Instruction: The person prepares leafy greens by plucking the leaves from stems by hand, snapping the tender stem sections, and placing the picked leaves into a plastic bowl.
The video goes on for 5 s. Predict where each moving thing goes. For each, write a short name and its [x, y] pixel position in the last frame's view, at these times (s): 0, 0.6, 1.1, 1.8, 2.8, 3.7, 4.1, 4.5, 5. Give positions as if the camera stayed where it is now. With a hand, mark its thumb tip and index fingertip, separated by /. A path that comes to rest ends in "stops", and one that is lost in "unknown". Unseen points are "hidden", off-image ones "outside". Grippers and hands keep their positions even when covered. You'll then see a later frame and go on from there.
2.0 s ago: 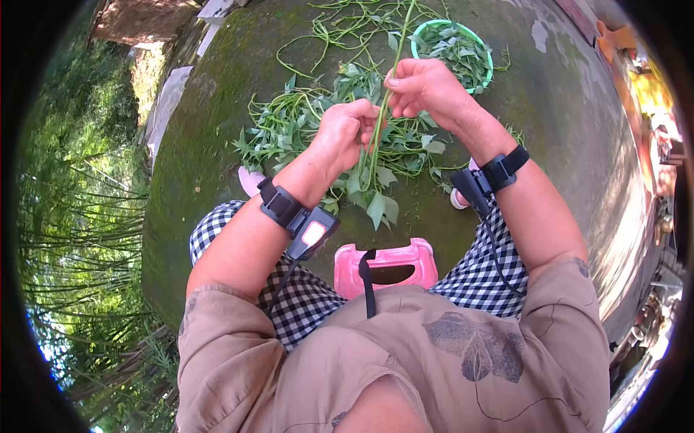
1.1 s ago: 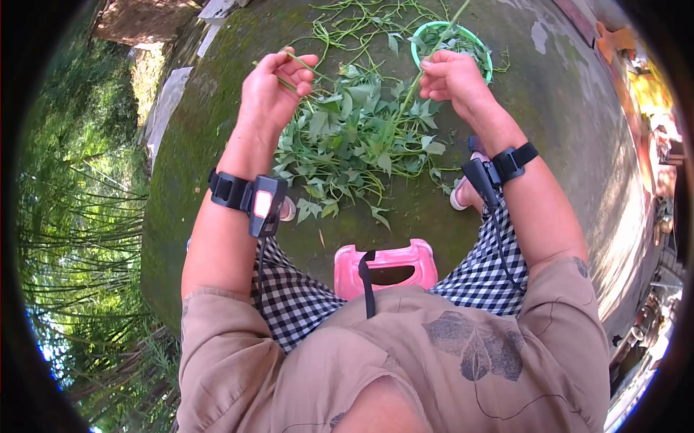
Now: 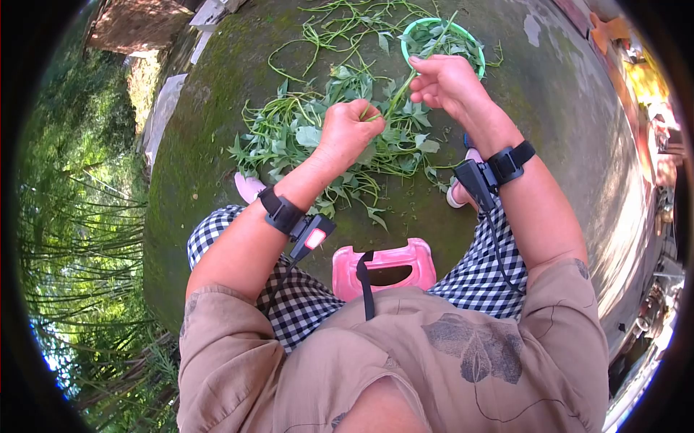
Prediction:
long green vine stem: [418, 71] [415, 72] [407, 61] [430, 52] outside hidden hidden hidden hidden
small bunch of leafy stalks: [331, 128] [336, 130] [350, 142] [357, 145] [367, 168] [353, 147] [351, 123] [341, 103] [343, 88]
left hand: [379, 123]/[373, 122] [372, 122]/[371, 122] [353, 114]/[349, 117] [362, 101]/[374, 106] [368, 123]/[376, 122] [349, 100]/[361, 98] [331, 77]/[352, 76] [308, 61]/[332, 60] [322, 70]/[340, 67]
right hand: [411, 60]/[417, 71] [409, 61]/[414, 70] [399, 51]/[405, 58] [427, 40]/[432, 46] [418, 14]/[412, 12] [460, 41]/[466, 34] [427, 56]/[426, 56] [350, 109]/[349, 116] [362, 89]/[365, 91]

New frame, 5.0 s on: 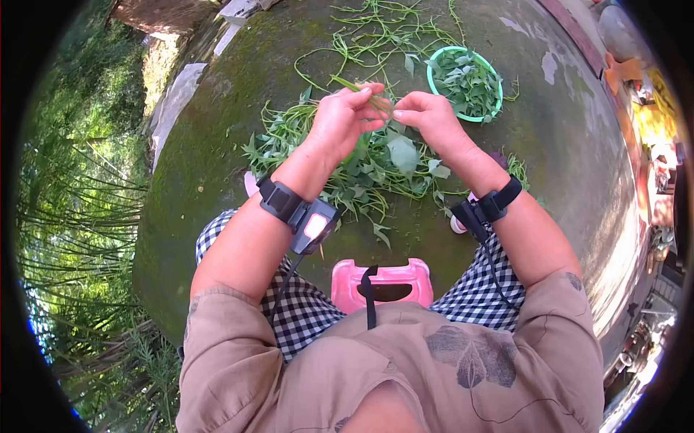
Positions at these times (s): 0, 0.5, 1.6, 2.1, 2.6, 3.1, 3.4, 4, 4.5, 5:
small bunch of leafy stalks: [380, 108] [347, 108] [381, 127] [331, 110] [380, 126] [392, 134] [389, 133] [369, 151] [372, 155] [346, 77]
left hand: [363, 88]/[380, 87] [360, 98]/[363, 96] [383, 115]/[383, 120] [340, 82]/[348, 83] [384, 118]/[388, 121] [394, 125]/[392, 128] [392, 133]/[388, 137] [382, 120]/[390, 124] [380, 122]/[380, 122] [350, 79]/[346, 59]
right hand: [398, 113]/[399, 114] [427, 107]/[427, 103] [404, 124]/[409, 121] [421, 127]/[423, 124] [413, 127]/[416, 120] [406, 132]/[405, 127] [403, 121]/[403, 119] [453, 80]/[454, 77] [384, 147]/[381, 141] [463, 75]/[463, 69]

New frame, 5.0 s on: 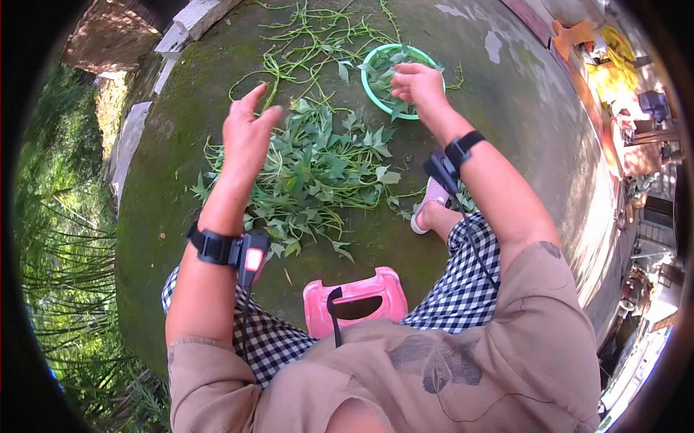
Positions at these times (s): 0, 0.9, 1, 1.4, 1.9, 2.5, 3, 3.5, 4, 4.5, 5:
green plastic bowl: [401, 81] [408, 107] [410, 118] [416, 132] stops
small bunch of leafy stalks: [266, 108] [283, 146] [287, 149] [294, 155] [285, 217] [291, 195] [297, 176] [303, 171] [249, 152] [324, 177] [323, 177]
left hand: [270, 110]/[263, 88] [285, 136]/[289, 147] [288, 136]/[293, 147] [292, 141]/[300, 145] [281, 189]/[293, 187] [270, 180]/[283, 171] [269, 126]/[290, 117] [291, 132]/[312, 125] [258, 139]/[260, 132] [326, 184]/[322, 186] [321, 172]/[322, 177]
right hand: [395, 77]/[394, 70] [398, 139]/[399, 140] [397, 150]/[398, 151] [386, 171]/[385, 170] [513, 373]/[515, 355] [266, 277]/[261, 265] [329, 132]/[327, 131] [308, 163]/[304, 160] [348, 158]/[353, 156] [339, 181]/[343, 175] [338, 184]/[341, 178]

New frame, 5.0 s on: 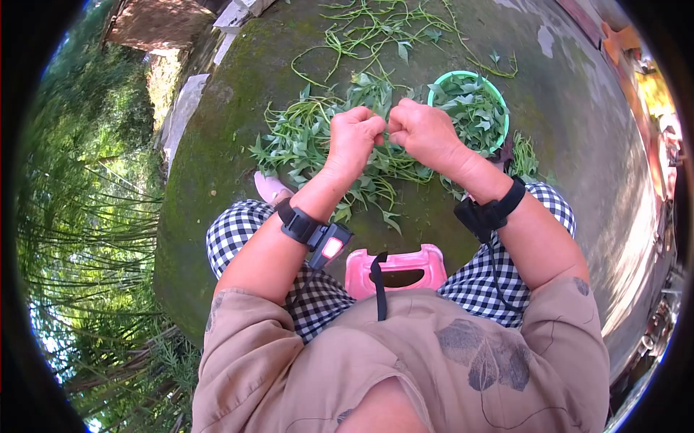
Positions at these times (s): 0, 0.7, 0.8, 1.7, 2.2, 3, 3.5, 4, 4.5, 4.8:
small bunch of leafy stalks: [382, 128] [309, 107] [340, 118] [388, 142] [364, 143] [351, 127] [362, 120] [378, 119] [371, 120] [372, 123]
left hand: [380, 123]/[381, 128] [313, 96]/[317, 91] [342, 107]/[349, 105] [390, 136]/[386, 142] [369, 119]/[371, 125] [337, 91]/[354, 90] [337, 86]/[356, 84] [350, 99]/[350, 116] [366, 117]/[365, 118] [359, 116]/[362, 116]
right hand: [395, 136]/[399, 131] [417, 125]/[417, 120] [407, 130]/[409, 124] [402, 131]/[403, 129] [492, 99]/[500, 94] [464, 121]/[463, 120] [395, 125]/[386, 116] [393, 104]/[393, 110] [380, 117]/[380, 108] [382, 115]/[383, 114]

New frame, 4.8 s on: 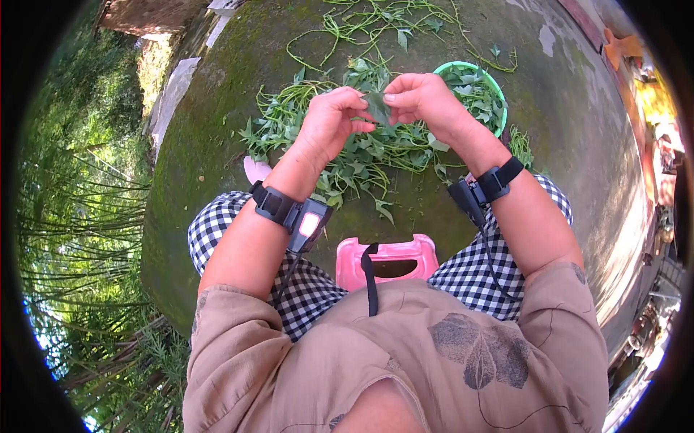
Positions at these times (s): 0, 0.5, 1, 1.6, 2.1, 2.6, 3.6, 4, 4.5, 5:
small bunch of leafy stalks: [374, 106] [387, 103] [350, 95] [404, 116] [388, 118] [346, 92] [396, 128] [394, 137] [361, 137] [379, 134]
left hand: [360, 98]/[364, 98] [385, 117]/[383, 113] [340, 101]/[344, 88] [397, 126]/[397, 128] [387, 118]/[386, 123] [327, 79]/[339, 79] [392, 119]/[393, 127] [396, 130]/[395, 134] [366, 123]/[369, 128] [358, 109]/[369, 111]
right hand: [385, 98]/[386, 97] [395, 97]/[398, 104] [414, 106]/[418, 106] [419, 112]/[418, 111] [400, 116]/[402, 112] [396, 116]/[401, 112] [406, 128]/[410, 121] [410, 129]/[409, 125] [485, 91]/[488, 84] [395, 140]/[398, 139]

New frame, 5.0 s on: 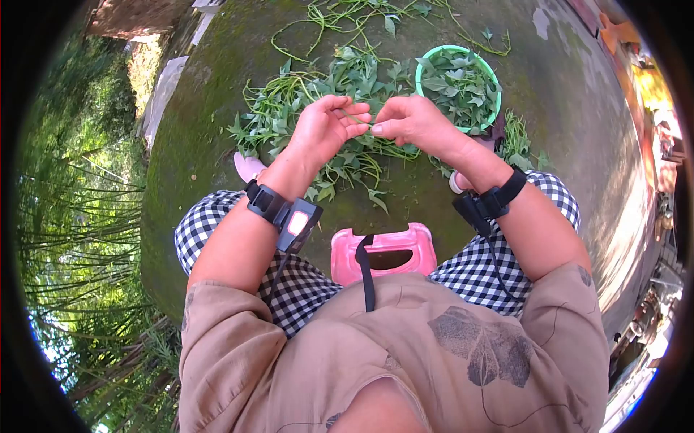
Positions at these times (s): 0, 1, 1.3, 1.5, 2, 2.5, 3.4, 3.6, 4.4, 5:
small bunch of leafy stalks: [363, 122] [379, 101] [387, 108] [385, 115] [384, 111] [380, 119] [378, 115] [395, 101] hidden hidden
left hand: [340, 98]/[352, 99] [366, 97]/[369, 97] [379, 101]/[383, 103] [383, 106]/[383, 112] [378, 105]/[379, 112] [379, 110]/[378, 116] [373, 111]/[375, 115] [372, 112]/[374, 116] [375, 239]/[380, 234] [356, 222]/[359, 216]
right hand: [379, 128]/[383, 127] [392, 101]/[400, 96] [394, 114]/[408, 106] [392, 120]/[400, 111] [394, 113]/[399, 108] [389, 119]/[395, 115] [384, 116]/[387, 113] [398, 93]/[401, 95] [505, 80]/[509, 76] [396, 142]/[394, 138]

